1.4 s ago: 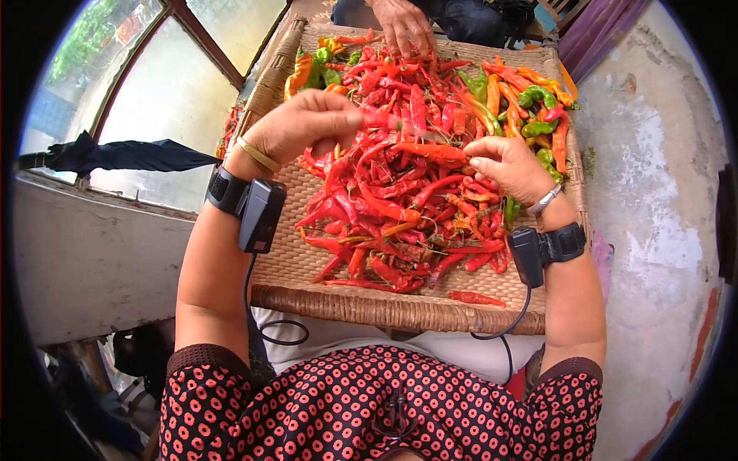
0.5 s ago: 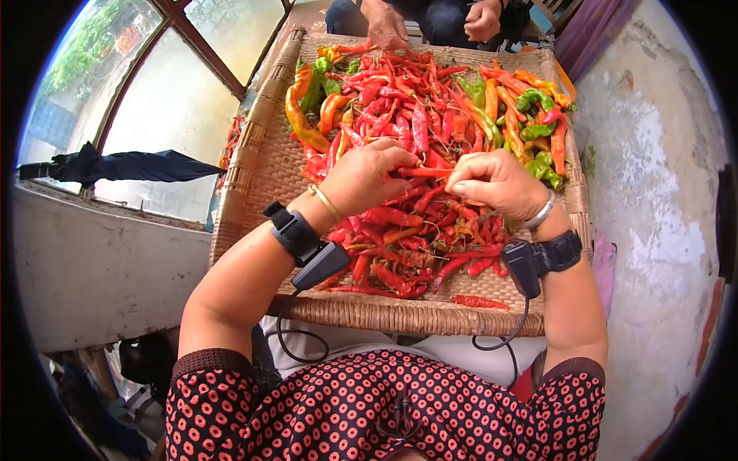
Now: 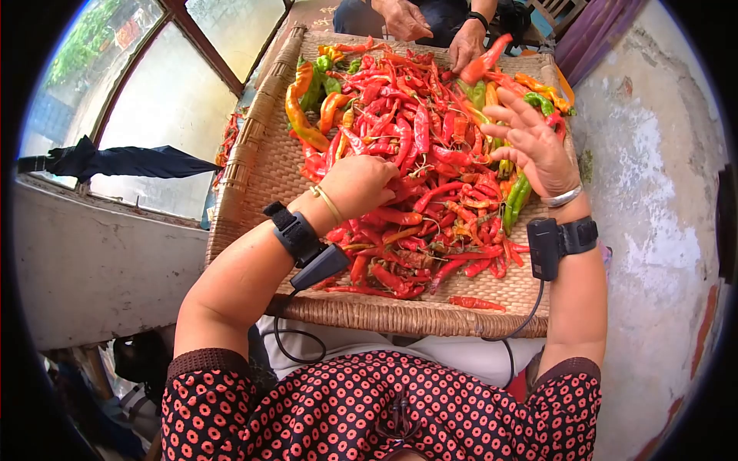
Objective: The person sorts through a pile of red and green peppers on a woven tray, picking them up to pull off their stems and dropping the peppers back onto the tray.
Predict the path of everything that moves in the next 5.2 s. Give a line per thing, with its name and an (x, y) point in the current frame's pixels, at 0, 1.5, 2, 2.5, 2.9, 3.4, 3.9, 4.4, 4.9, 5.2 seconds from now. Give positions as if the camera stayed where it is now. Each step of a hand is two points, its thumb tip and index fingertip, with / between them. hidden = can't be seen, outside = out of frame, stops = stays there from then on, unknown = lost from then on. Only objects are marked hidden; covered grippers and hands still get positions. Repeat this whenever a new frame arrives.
long orange-red pepper: (485, 60) (506, 82) (506, 82) (506, 82) (506, 82) (506, 82) hidden hidden hidden hidden
slender red chili pepper: hidden (407, 170) (429, 191) (446, 92) hidden hidden hidden hidden hidden hidden
red chili pepper: hidden hidden hidden hidden hidden hidden (397, 156) (422, 164) hidden hidden
left hand: (388, 195)/(390, 179) (407, 177)/(401, 176) (425, 198)/(426, 197) (389, 178)/(414, 151) (386, 173)/(388, 168) (389, 173)/(387, 156) (394, 174)/(396, 145) (392, 171)/(392, 154) (377, 230)/(376, 215) (372, 218)/(375, 212)
right hand: (515, 125)/(497, 100) (524, 116)/(519, 101) (440, 190)/(434, 185) (479, 154)/(473, 142) (458, 201)/(444, 174) (447, 176)/(445, 170) (480, 93)/(484, 68) (447, 170)/(446, 175) (431, 159)/(422, 131) (424, 170)/(425, 162)

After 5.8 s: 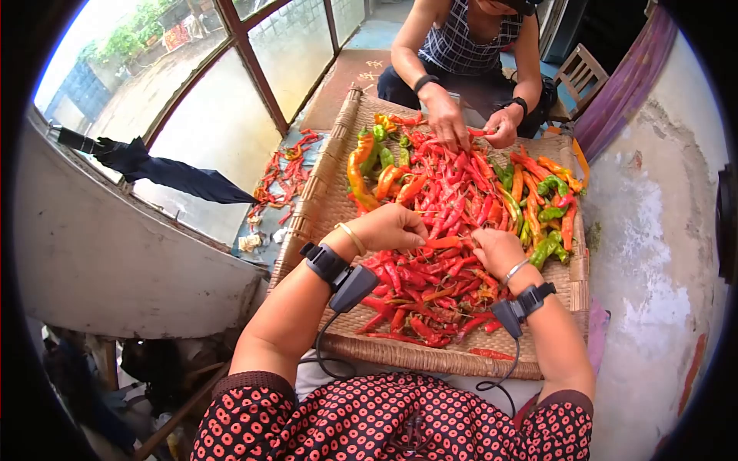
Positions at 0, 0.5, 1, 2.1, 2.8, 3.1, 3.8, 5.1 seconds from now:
orange-red pepper: (445, 243) (413, 188) (412, 191) hidden hidden hidden hidden hidden
left hand: (423, 242)/(421, 243) (418, 228)/(419, 218) (417, 236)/(419, 219) (439, 141)/(435, 145) (430, 183)/(419, 179) (415, 179)/(411, 179) (451, 217)/(464, 214) (470, 170)/(469, 167)
right hand: (477, 250)/(476, 236) (479, 275)/(476, 271) (478, 294)/(471, 278) (488, 296)/(481, 283) (483, 302)/(476, 288) (482, 304)/(475, 289) (480, 307)/(471, 293) (480, 310)/(471, 296)

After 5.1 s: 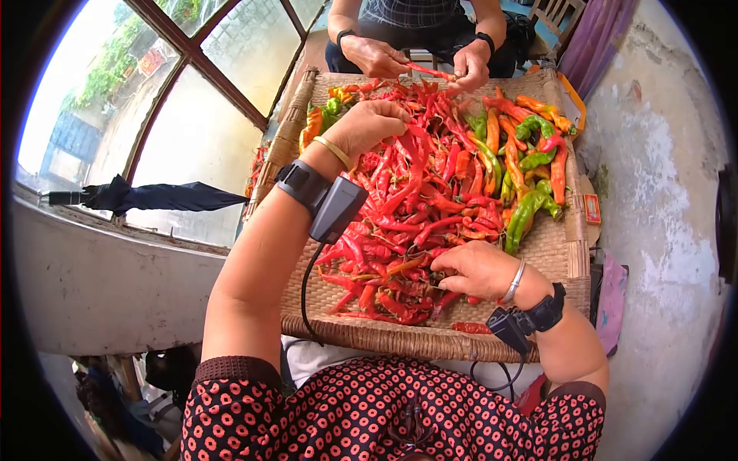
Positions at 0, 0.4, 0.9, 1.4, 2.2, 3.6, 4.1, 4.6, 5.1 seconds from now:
curved red chili pepper: (417, 138) (429, 107) (419, 93) hidden hidden hidden hidden hidden hidden
thick red pepper: hidden hidden hidden hidden hidden (445, 208) (461, 204) hidden hidden
tapered red pepper: hidden hidden hidden hidden hidden hidden (404, 215) (421, 224) (475, 161)
left hand: (405, 126)/(407, 124) (415, 111)/(403, 118) (401, 84)/(399, 85) (398, 244)/(401, 235) (387, 257)/(399, 254) (391, 234)/(395, 218) (395, 233)/(391, 226) (401, 236)/(404, 242) (395, 218)/(394, 223)
right hand: (445, 285)/(436, 269) (444, 285)/(437, 270) (442, 288)/(437, 273) (451, 277)/(445, 260) (453, 310)/(438, 306) (440, 250)/(437, 236) (457, 211)/(470, 220) (455, 192)/(449, 182) (481, 171)/(471, 152)

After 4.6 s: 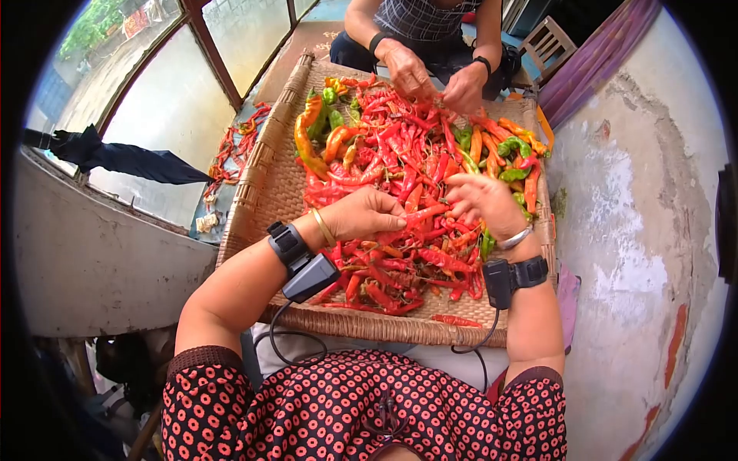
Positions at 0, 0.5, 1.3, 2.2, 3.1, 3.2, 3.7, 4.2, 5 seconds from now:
tapered red pepper: (424, 214) (481, 165) hidden hidden hidden hidden hidden hidden hidden
plump red pepper: hidden hidden hidden hidden (370, 178) (368, 180) (413, 226) (398, 193) hidden
left hand: (405, 223)/(405, 230) (395, 208)/(390, 213) (405, 229)/(408, 223) (407, 215)/(412, 218) (358, 196)/(354, 182) (357, 196)/(351, 185) (403, 237)/(394, 229) (403, 207)/(391, 207) (396, 252)/(404, 242)
right hand: (460, 189)/(450, 180) (486, 174)/(477, 157) (428, 224)/(440, 221) (437, 207)/(428, 190) (450, 188)/(442, 184) (444, 196)/(436, 192) (421, 216)/(417, 215) (471, 172)/(465, 164) (425, 234)/(421, 232)

